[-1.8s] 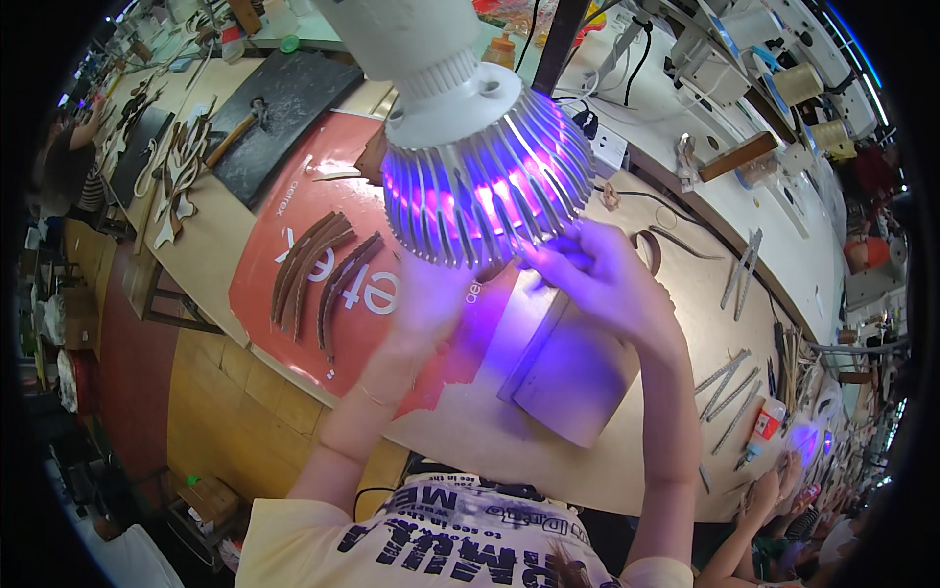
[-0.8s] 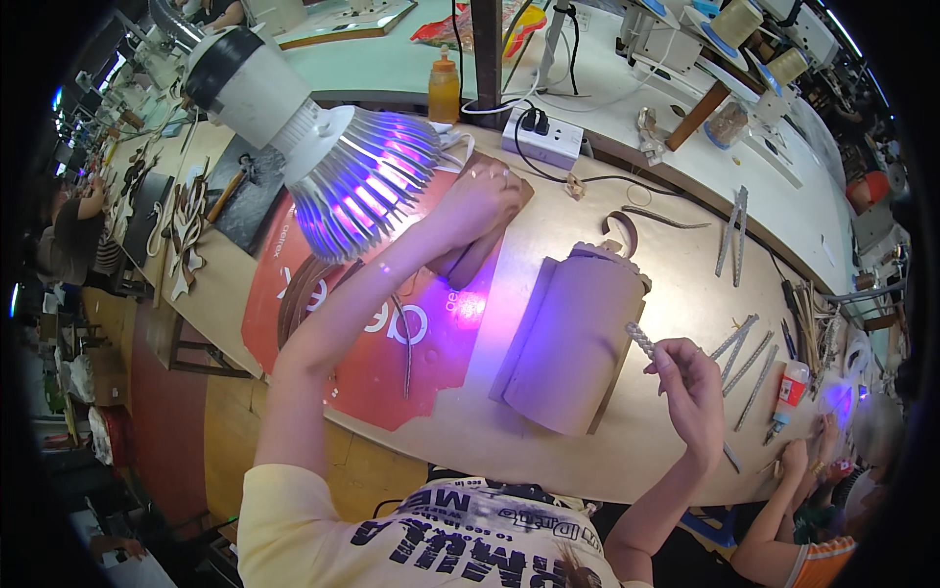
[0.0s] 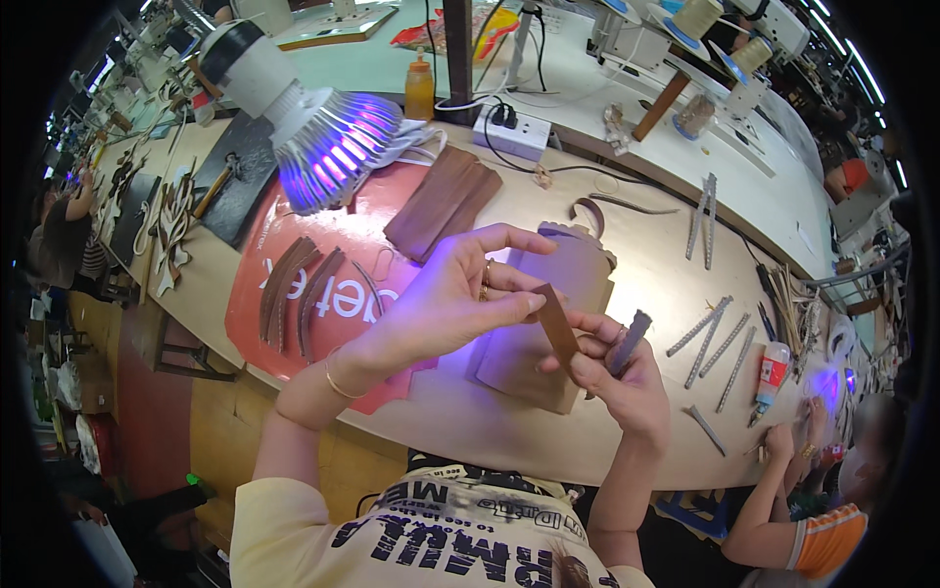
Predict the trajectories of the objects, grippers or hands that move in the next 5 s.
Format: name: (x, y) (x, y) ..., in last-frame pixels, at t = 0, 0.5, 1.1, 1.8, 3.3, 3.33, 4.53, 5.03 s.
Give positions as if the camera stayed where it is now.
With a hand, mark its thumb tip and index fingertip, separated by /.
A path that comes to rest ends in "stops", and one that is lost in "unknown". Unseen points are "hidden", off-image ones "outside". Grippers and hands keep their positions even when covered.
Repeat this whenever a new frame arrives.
silver braided strip: (629, 343) (651, 327) (562, 315) (538, 296) (481, 263) (483, 266) (514, 227) (554, 281)
brown leather strip: (560, 332) (579, 315) (563, 308) (545, 294) (537, 293) (538, 294) (556, 297) (538, 295)
left hand: (540, 300)/(550, 250) (546, 300)/(538, 260) (530, 303)/(525, 266) (517, 294)/(513, 261) (525, 295)/(514, 258) (525, 295)/(515, 258) (515, 288)/(511, 258) (512, 287)/(508, 259)
right hand: (574, 359)/(559, 315) (608, 335)/(606, 319) (565, 319)/(568, 329) (553, 298)/(559, 318) (428, 221)/(428, 234) (428, 219)/(427, 232) (452, 175)/(452, 190) (533, 213)/(515, 227)

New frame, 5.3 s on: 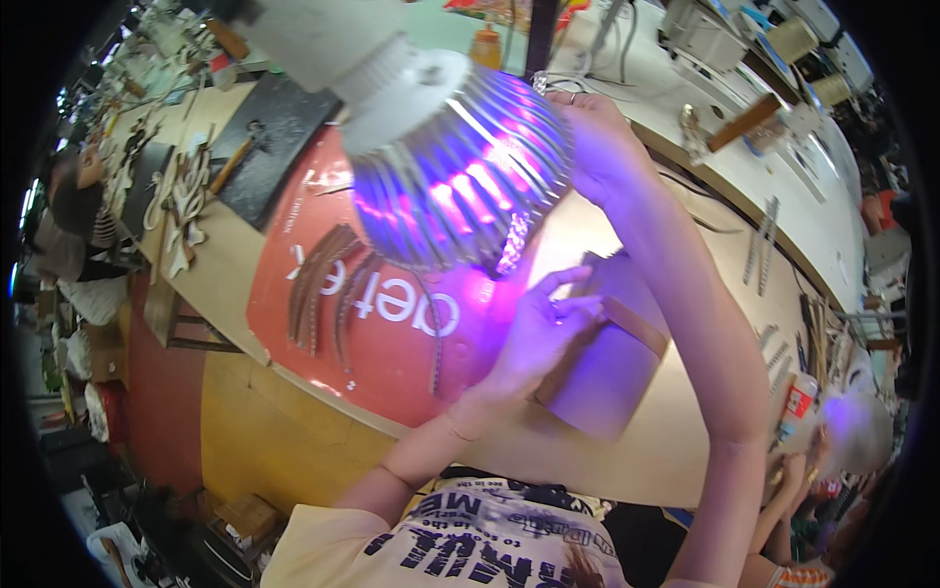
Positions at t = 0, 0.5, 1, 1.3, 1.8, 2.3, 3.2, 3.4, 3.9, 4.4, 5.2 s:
silver braided strip: (521, 228) (556, 263) (595, 305) (612, 316) (598, 308) (598, 299) (613, 303) (578, 298) stops
brown leather strip: (633, 323) (635, 325) (619, 318) (625, 322) (613, 312) (602, 313) (585, 303) (584, 310) hidden hidden hidden
left hand: (593, 307)/(584, 270) (595, 308)/(589, 275) (591, 313)/(586, 271) (588, 312)/(583, 272) (581, 304)/(575, 266) (570, 304)/(562, 264) (545, 296)/(534, 258) (547, 307)/(535, 266) stops
right hand: (526, 106)/(518, 107) (491, 109)/(495, 110) (602, 313)/(596, 319) (622, 326)/(619, 336) (608, 313)/(608, 319) (620, 311)/(610, 317) (624, 315)/(614, 324) (591, 303)/(592, 317) (582, 297)/(589, 318) stops

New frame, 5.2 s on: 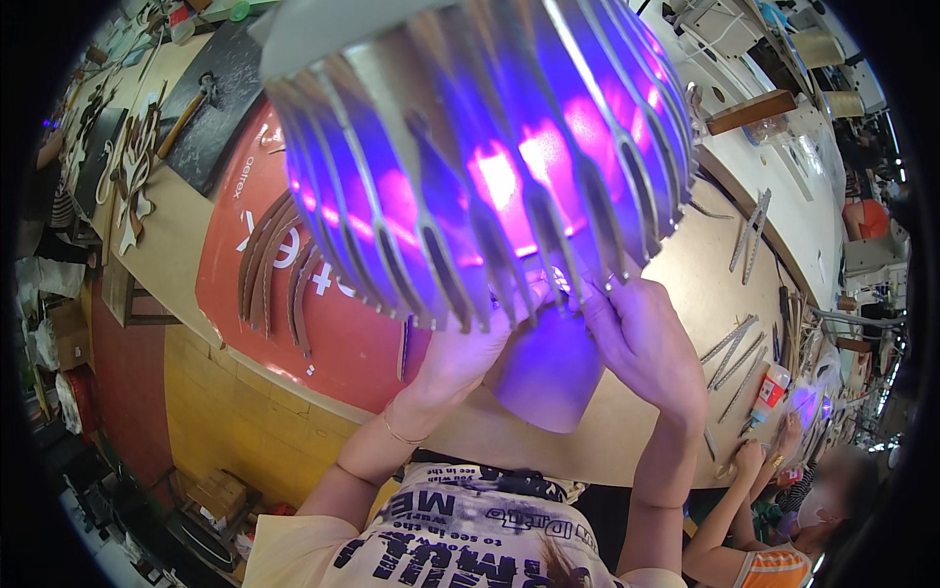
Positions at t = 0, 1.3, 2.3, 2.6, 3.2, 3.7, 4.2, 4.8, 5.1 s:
silver braided strip: (561, 281) hidden (577, 284) (583, 289) (570, 292) (570, 292) (576, 307) (588, 311) (592, 310)
brown leather strip: hidden hidden (576, 291) (581, 296) (569, 299) (567, 299) (573, 313) (585, 318) (589, 317)
brown cardboard roll: (555, 332) (553, 338) (569, 314) (570, 317) (565, 317) stops
left hand: (525, 288)/(513, 245) (528, 267)/(511, 259) (539, 267)/(514, 256) (536, 264)/(513, 257) (519, 266)/(496, 267) (544, 333)/(535, 260) (556, 376)/(582, 294) stops
right hand: (580, 290)/(586, 307) (587, 291)/(606, 272) (613, 305)/(629, 288) (625, 310)/(635, 312) (613, 313)/(635, 316) (597, 313)/(614, 326) (608, 300)/(604, 314) (620, 314)/(617, 333) (620, 304)/(620, 332)

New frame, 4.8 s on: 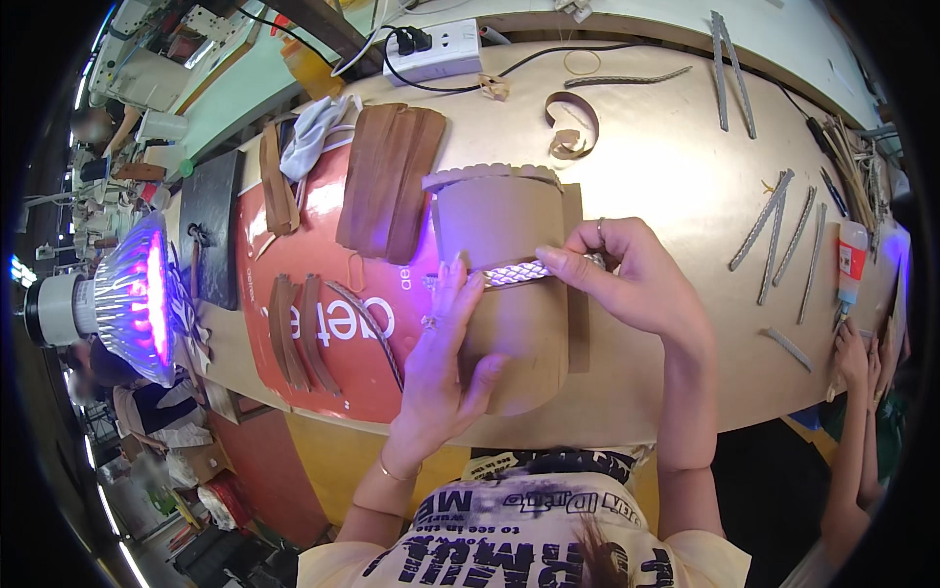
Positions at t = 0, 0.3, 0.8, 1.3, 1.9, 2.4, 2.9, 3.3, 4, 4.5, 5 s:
silver braided strip: (507, 275) (508, 273) (491, 230) (510, 271) (506, 276) (503, 280) (509, 281) (506, 282) (518, 273) (476, 283) (505, 263)
brown leather strip: (507, 284) (507, 282) (508, 281) (509, 280) (505, 284) (502, 288) (508, 289) (505, 290) (516, 283) (477, 291) (509, 271)
right hand: (543, 262)/(568, 280) (537, 252)/(562, 280) (439, 230)/(530, 256) (548, 257)/(564, 279) (544, 263)/(560, 281) (543, 267)/(571, 277) (550, 252)/(557, 274) (550, 248)/(569, 263) (594, 249)/(575, 257) (480, 370)/(508, 264) (559, 294)/(573, 252)

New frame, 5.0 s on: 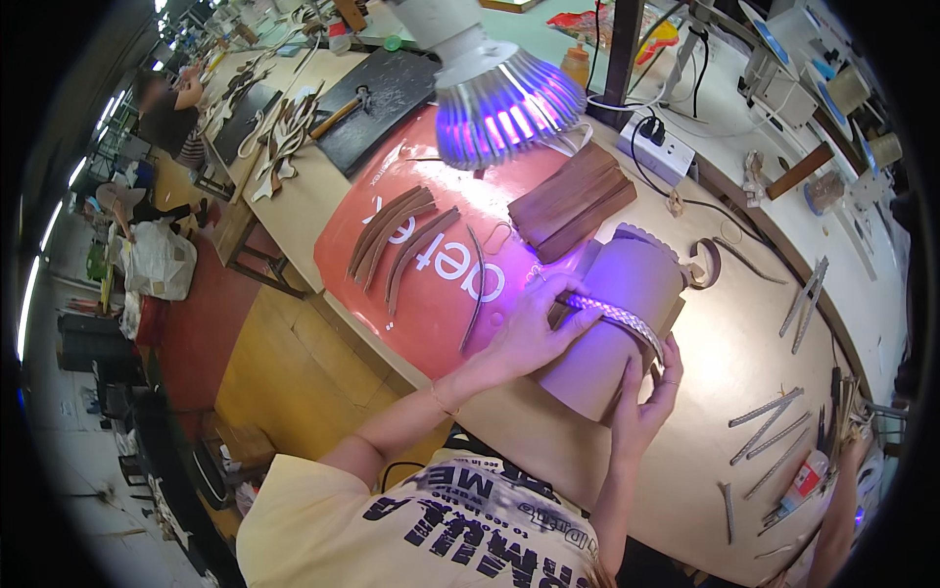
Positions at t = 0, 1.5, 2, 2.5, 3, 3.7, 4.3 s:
silver braided strip: (765, 407) (765, 407) (765, 407) (765, 407) (765, 407) (715, 362) (697, 349)
silver braided strip: (761, 431) (761, 431) (761, 431) (761, 431) (761, 431) (726, 386) (699, 395)
left hand: (593, 311)/(585, 282) (473, 286)/(455, 272) (425, 277)/(424, 246) (404, 250)/(397, 237) (492, 270)/(488, 242) outside/(808, 579) (700, 365)/(705, 336)
right hand: (635, 360)/(657, 340) (653, 396)/(666, 382) (655, 406)/(668, 392) (731, 444)/(736, 442) (791, 386)/(794, 394) (782, 321)/(776, 319) (745, 354)/(752, 343)

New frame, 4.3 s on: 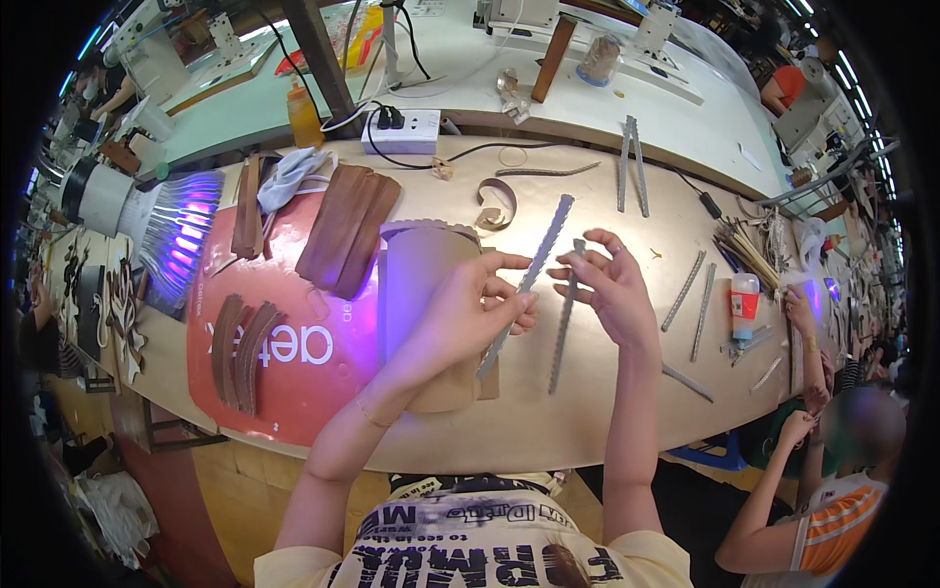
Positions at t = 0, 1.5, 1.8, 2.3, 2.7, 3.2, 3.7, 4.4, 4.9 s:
silver braided strip: (529, 282) (334, 286) (499, 205) (579, 263) (584, 270) (587, 276) (580, 278) (533, 426) (522, 286)
silver braided strip: (564, 318) (617, 310) stops
brown leather strip: hidden hidden hidden hidden hidden (363, 231) (344, 245) (499, 372) (454, 289)
left hand: (532, 299)/(526, 268) (309, 313)/(324, 290) (363, 210)/(361, 185) (406, 195)/(406, 186) (401, 197)/(399, 190) (377, 197)/(375, 181) (357, 220)/(347, 181) (474, 362)/(472, 333) (404, 299)/(391, 277)
right hand: (580, 257)/(586, 240) (304, 277)/(298, 283) (507, 213)/(488, 220) (584, 269)/(565, 271) (592, 276)/(572, 277) (591, 283)/(574, 281) (584, 288)/(568, 287) (536, 419)/(522, 424) (525, 284)/(524, 284)

